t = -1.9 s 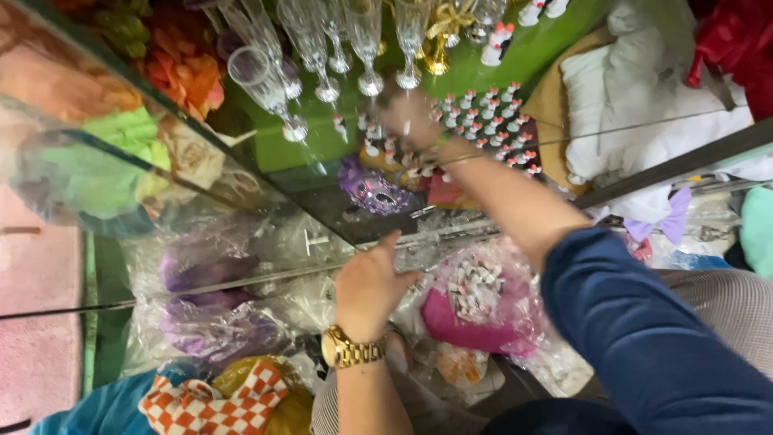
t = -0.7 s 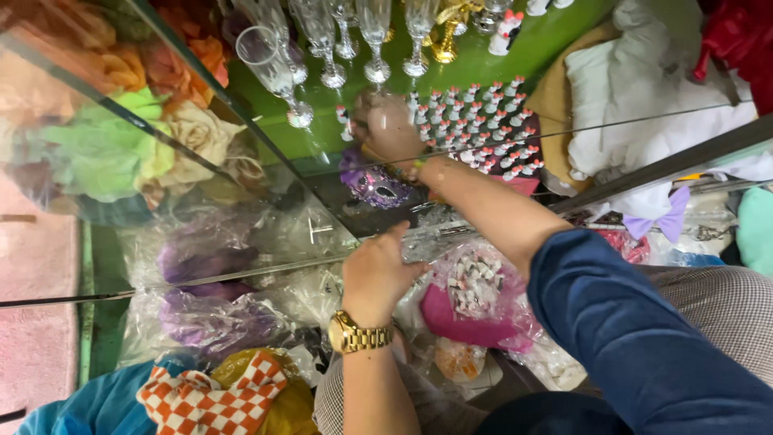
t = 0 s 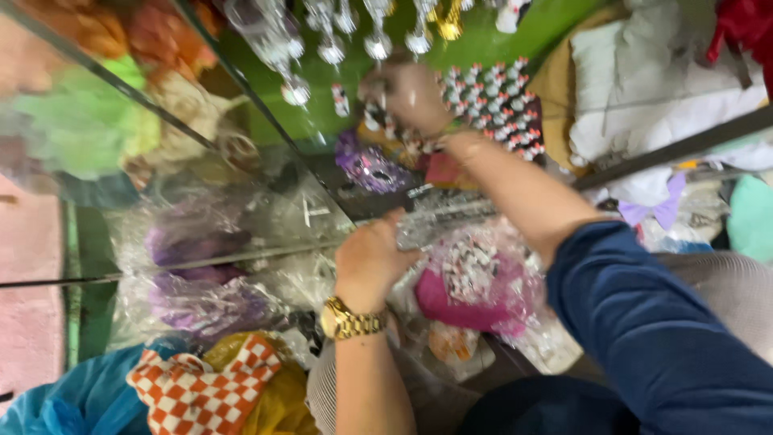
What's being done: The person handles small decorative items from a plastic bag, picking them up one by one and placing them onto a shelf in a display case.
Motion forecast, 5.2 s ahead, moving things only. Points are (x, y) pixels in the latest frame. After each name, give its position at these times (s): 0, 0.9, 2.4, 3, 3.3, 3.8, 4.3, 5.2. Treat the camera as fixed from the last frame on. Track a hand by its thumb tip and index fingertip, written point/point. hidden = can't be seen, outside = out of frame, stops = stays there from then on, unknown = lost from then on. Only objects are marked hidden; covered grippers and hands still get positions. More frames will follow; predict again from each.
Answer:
right hand: (363, 90)/(368, 87) (473, 159)/(472, 146) (394, 97)/(386, 97) (400, 130)/(394, 109) (380, 135)/(392, 122) (373, 112)/(370, 117) (364, 120)/(366, 119) (388, 138)/(396, 141)

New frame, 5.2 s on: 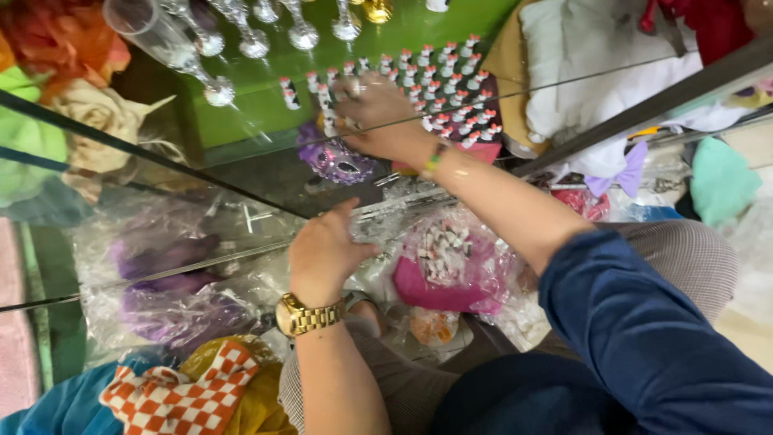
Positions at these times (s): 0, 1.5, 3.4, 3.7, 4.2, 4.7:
right hand: (339, 121)/(348, 123) (303, 100)/(299, 101) (350, 87)/(350, 91) (338, 73)/(338, 83) (321, 84)/(344, 93) (317, 102)/(339, 99)

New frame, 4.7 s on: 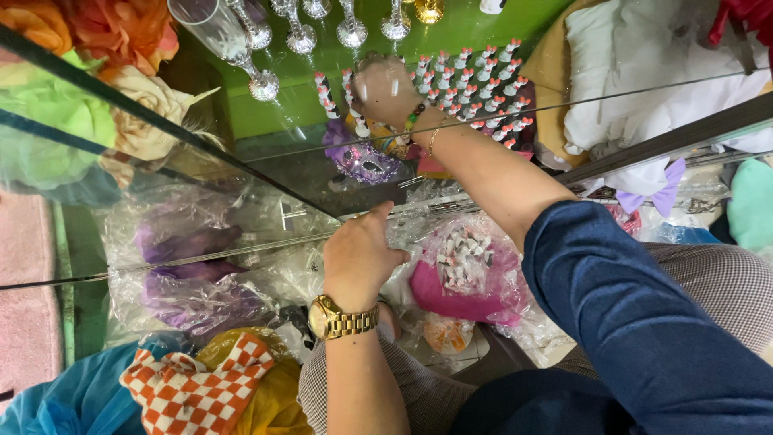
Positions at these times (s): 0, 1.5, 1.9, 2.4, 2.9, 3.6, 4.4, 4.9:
small bride-and-groom figurine: hidden hidden hidden hidden hidden hidden (411, 129) (310, 128)
left hand: (407, 260)/(390, 204) (410, 261)/(389, 205) (411, 263)/(395, 207) (408, 262)/(393, 207) (408, 262)/(389, 205) (411, 262)/(392, 206) (408, 264)/(391, 207) (411, 273)/(396, 222)
right hand: (349, 104)/(371, 103) (381, 106)/(384, 108) (357, 128)/(364, 126) (331, 120)/(339, 119) (384, 76)/(382, 82) (387, 110)/(393, 113) (402, 142)/(402, 127) (314, 125)/(317, 117)

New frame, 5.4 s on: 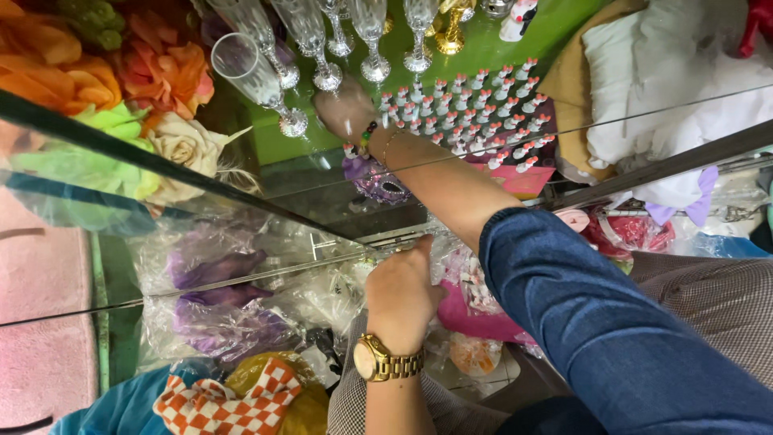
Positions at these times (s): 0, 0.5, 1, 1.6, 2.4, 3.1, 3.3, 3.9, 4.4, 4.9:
small bride-and-groom figurine: (327, 142) (324, 132) (322, 121) stops
small bride-and-groom figurine: hidden hidden hidden (528, 165) (320, 129) (326, 126) (327, 135) stops
small bride-and-groom figurine: hidden hidden hidden hidden hidden hidden hidden (498, 162) (468, 185) (327, 151)
left hand: (434, 292)/(432, 247) (442, 294)/(432, 247) (431, 287)/(424, 249) (436, 277)/(420, 241) (434, 288)/(424, 255) (417, 282)/(429, 249) (444, 291)/(421, 246) (440, 287)/(426, 240) (440, 291)/(425, 244) (441, 298)/(424, 247)
right hand: (341, 123)/(335, 120) (334, 120)/(333, 113) (455, 102)/(453, 93) (523, 173)/(522, 157) (322, 126)/(319, 127) (322, 129)/(324, 122) (376, 131)/(381, 126) (512, 165)/(508, 150) (469, 183)/(473, 173) (330, 147)/(327, 138)

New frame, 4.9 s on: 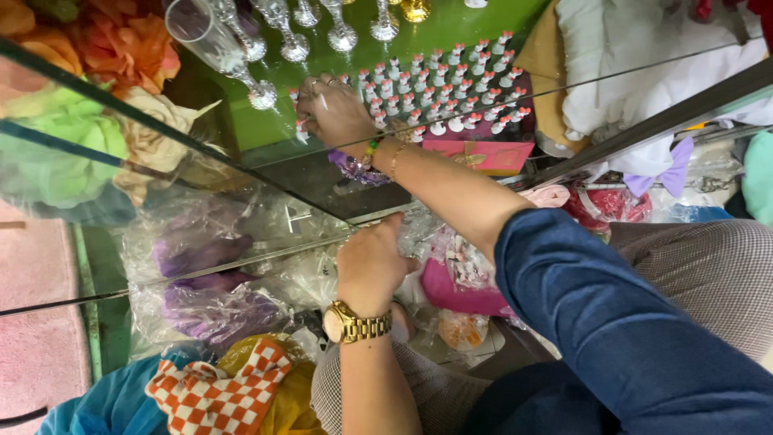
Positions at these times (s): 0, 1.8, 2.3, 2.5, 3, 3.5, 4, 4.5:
small bride-and-groom figurine: hidden hidden hidden hidden hidden (495, 129) (415, 140) (394, 118)
right hand: (305, 125)/(302, 116) (513, 158)/(519, 141) (498, 173)/(503, 158) (499, 176)/(502, 164) (513, 163)/(526, 129) (498, 133)/(499, 119) (420, 144)/(421, 135) (392, 115)/(393, 114)

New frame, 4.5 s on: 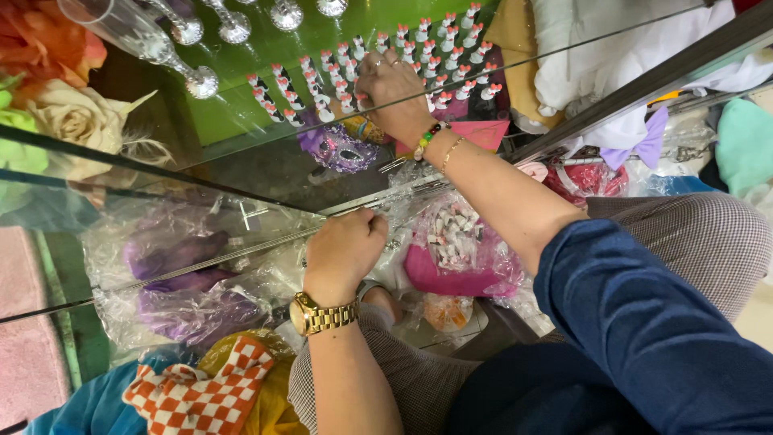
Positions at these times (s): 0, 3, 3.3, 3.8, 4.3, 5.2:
small bride-and-groom figurine: hidden (483, 126) (420, 168) (363, 114) stops
left hand: (379, 218)/(375, 236) (349, 214)/(361, 214) (369, 228)/(356, 219) (371, 239)/(365, 239) (376, 237)/(366, 235) (382, 237)/(373, 239)
right hand: (362, 96)/(362, 95) (480, 135)/(479, 121) (425, 170)/(417, 156) (369, 115)/(359, 106) (369, 108)/(365, 102) (371, 111)/(368, 103)

